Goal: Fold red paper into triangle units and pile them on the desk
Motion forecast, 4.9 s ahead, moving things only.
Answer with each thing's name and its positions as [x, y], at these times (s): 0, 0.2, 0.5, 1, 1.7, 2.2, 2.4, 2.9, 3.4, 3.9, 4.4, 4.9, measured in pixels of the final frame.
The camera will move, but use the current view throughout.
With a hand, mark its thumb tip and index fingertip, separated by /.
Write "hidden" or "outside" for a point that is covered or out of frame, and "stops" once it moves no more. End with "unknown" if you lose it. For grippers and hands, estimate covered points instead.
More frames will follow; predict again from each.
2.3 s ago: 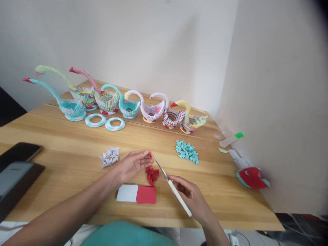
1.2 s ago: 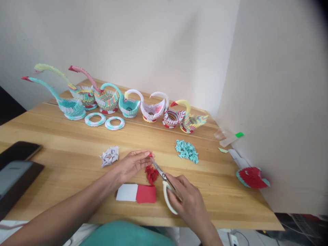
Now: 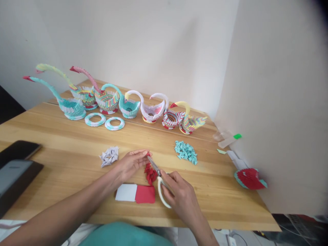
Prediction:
white-handled scissors: [161, 178] [163, 183] [165, 181] [163, 178] [164, 181] [163, 180] [160, 176] [161, 177] [214, 174] [220, 183] stops
folded red paper triangle: [148, 154] [148, 153] [149, 154] [150, 155] [149, 155] [150, 155] [150, 155] [149, 155] [146, 150] [151, 157] [155, 167] [154, 167]
left hand: [148, 152]/[148, 151] [147, 151]/[147, 150] [148, 152]/[149, 151] [150, 154]/[150, 152] [148, 153]/[150, 152] [150, 154]/[151, 153] [150, 154]/[150, 152] [149, 154]/[150, 152] [145, 149]/[146, 148] [152, 155]/[151, 155] [154, 166]/[153, 167] [152, 168]/[153, 170]
right hand: [166, 185]/[160, 172] [167, 188]/[161, 175] [169, 186]/[163, 173] [167, 184]/[162, 170] [167, 187]/[160, 176] [167, 185]/[161, 172] [165, 183]/[160, 170] [166, 184]/[160, 171] [213, 178]/[217, 172] [192, 171]/[189, 165] [160, 169]/[156, 168] [160, 167]/[157, 168]

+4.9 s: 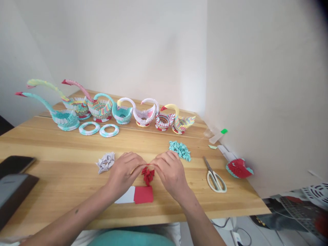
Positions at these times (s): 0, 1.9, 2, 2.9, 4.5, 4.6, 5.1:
red paper sheet: hidden hidden hidden [143, 193] [171, 166] [171, 167] [169, 168]
left hand: [146, 166]/[147, 168] [139, 166]/[141, 169] [137, 163]/[142, 162] [142, 171]/[150, 161] [158, 185]/[159, 187] [151, 182]/[155, 182] [145, 217]/[147, 191]

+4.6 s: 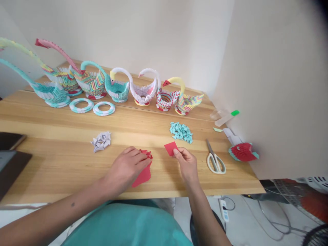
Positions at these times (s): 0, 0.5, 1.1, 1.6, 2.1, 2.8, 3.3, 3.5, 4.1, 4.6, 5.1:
red paper sheet: [171, 148] [168, 149] [166, 157] [159, 180] [157, 182] [154, 157] [146, 138] [145, 132] [144, 136] stops
left hand: [147, 163]/[152, 163] [142, 192]/[145, 170] [140, 179]/[143, 170] [140, 179]/[143, 172] [143, 180]/[144, 174] [151, 158]/[150, 158] [142, 135]/[137, 143] [132, 125]/[140, 131] [140, 132]/[142, 138] [139, 135]/[143, 136] [144, 140]/[146, 137]
right hand: [174, 150]/[172, 153] [172, 151]/[170, 153] [169, 156]/[167, 161] [163, 175]/[163, 184] [160, 176]/[160, 185] [157, 155]/[154, 155] [152, 136]/[150, 136] [155, 133]/[149, 134] [150, 136]/[149, 136] [148, 138]/[146, 139] [150, 135]/[151, 138]

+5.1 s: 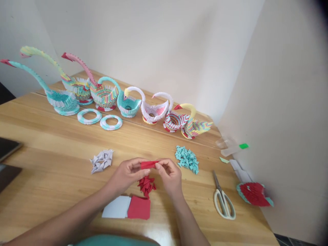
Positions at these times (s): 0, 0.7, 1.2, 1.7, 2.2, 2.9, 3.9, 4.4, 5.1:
left hand: [151, 171]/[152, 165] [149, 168]/[148, 169] [149, 167]/[146, 172] [149, 168]/[147, 172] [150, 168]/[146, 172] [147, 167]/[144, 172] [147, 164]/[144, 169] [145, 160]/[143, 169] [146, 161]/[139, 170]
right hand: [157, 164]/[157, 166] [156, 164]/[155, 162] [155, 165]/[154, 162] [152, 168]/[148, 164] [151, 168]/[149, 163] [150, 167]/[148, 161] [149, 166]/[150, 173] [147, 167]/[150, 176] [152, 172]/[144, 171]

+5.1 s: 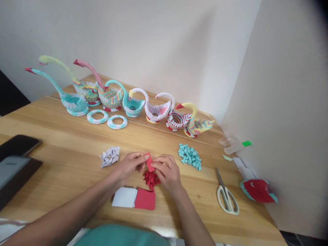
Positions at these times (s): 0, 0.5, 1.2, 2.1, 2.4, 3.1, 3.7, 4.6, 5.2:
left hand: [151, 156]/[144, 164] [150, 162]/[150, 167] [150, 165]/[149, 174] [150, 166]/[149, 169] [153, 167]/[150, 173] [155, 165]/[153, 168] [153, 161]/[153, 156] [151, 161]/[151, 167] [152, 164]/[150, 172]
right hand: [156, 166]/[149, 164] [154, 166]/[150, 166] [156, 163]/[155, 165] [157, 163]/[155, 166] [157, 162]/[156, 167] [158, 162]/[156, 162] [160, 163]/[153, 167] [157, 162]/[153, 163] [157, 161]/[157, 161]

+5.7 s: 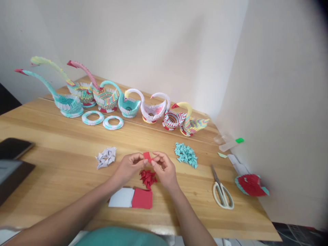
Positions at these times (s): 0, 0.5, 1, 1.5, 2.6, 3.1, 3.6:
red paper sheet: [147, 157] [150, 162] [148, 162] [146, 163] [148, 165] [152, 160] [150, 159]
right hand: [152, 162]/[151, 154] [151, 161]/[151, 161] [151, 161]/[150, 162] [154, 162]/[147, 162] [151, 161]/[150, 166] [161, 156]/[157, 159] [154, 160]/[153, 164]

